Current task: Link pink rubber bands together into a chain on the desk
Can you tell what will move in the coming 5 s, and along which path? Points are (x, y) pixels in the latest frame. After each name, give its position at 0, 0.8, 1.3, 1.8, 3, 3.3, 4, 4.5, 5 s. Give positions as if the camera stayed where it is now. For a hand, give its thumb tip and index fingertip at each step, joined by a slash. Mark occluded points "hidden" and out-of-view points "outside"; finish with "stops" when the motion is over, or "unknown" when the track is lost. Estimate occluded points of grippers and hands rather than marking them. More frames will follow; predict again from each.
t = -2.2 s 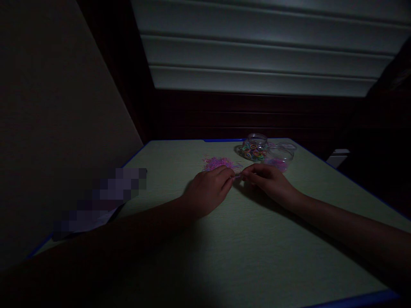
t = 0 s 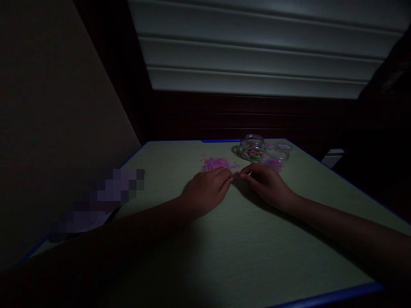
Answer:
small pink rubber band: (236, 175) (277, 145) hidden hidden hidden hidden hidden hidden hidden
right hand: (244, 177)/(240, 179) (284, 143)/(283, 145) (284, 148)/(282, 149) (255, 168)/(249, 165) (243, 179)/(243, 181) (244, 182)/(243, 182) (246, 178)/(247, 180) (246, 180)/(241, 179) (245, 182)/(241, 182)

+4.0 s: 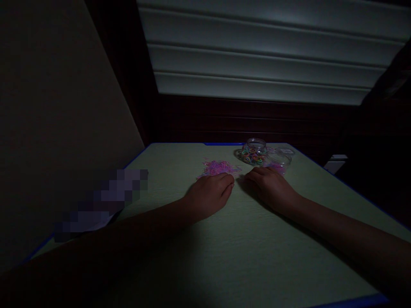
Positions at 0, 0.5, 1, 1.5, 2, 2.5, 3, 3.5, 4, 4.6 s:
left hand: (232, 186)/(233, 187) (235, 187)/(236, 180) (235, 186)/(236, 184) (232, 185)/(235, 183) (232, 185)/(235, 184) (233, 186)/(235, 185) (234, 186)/(235, 175) (235, 185)/(236, 180) (235, 186)/(235, 184) (233, 186)/(233, 187)
right hand: (248, 182)/(249, 184) (248, 184)/(244, 182) (247, 186)/(244, 186) (245, 187)/(239, 179) (246, 185)/(242, 185) (246, 185)/(244, 188) (250, 183)/(246, 182) stops

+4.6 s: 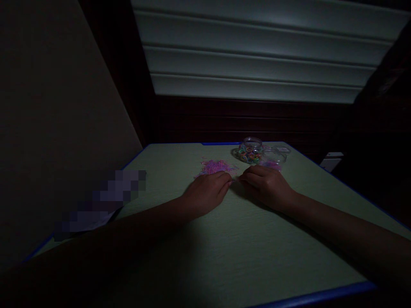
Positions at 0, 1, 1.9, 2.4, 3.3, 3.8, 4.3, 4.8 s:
small pink rubber band: (235, 178) (236, 178) (241, 176) (270, 150) hidden hidden hidden hidden
right hand: (245, 183)/(241, 182) (246, 182)/(241, 182) (247, 181)/(247, 182) (278, 152)/(276, 154) (248, 175)/(242, 172) (245, 179)/(241, 180) (246, 178)/(245, 180) (247, 177)/(243, 177)

